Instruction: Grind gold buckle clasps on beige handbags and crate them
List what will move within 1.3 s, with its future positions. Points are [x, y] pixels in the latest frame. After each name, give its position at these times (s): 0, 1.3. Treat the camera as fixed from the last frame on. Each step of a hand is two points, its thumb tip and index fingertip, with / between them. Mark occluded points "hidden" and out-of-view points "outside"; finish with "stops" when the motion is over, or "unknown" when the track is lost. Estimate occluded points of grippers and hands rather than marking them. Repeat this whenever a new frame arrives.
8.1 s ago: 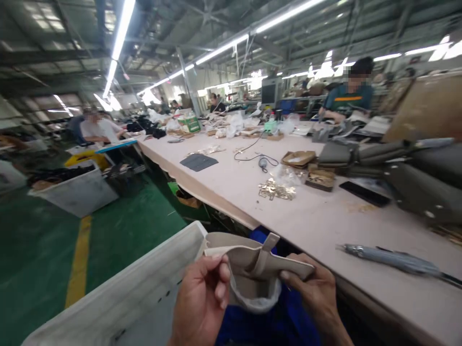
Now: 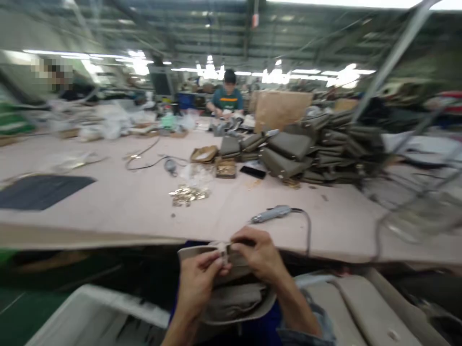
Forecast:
beige handbag: [230, 286] [199, 298]
left hand: [223, 261]/[221, 258] [208, 265]/[210, 264]
right hand: [228, 249]/[224, 248] [206, 261]/[210, 258]

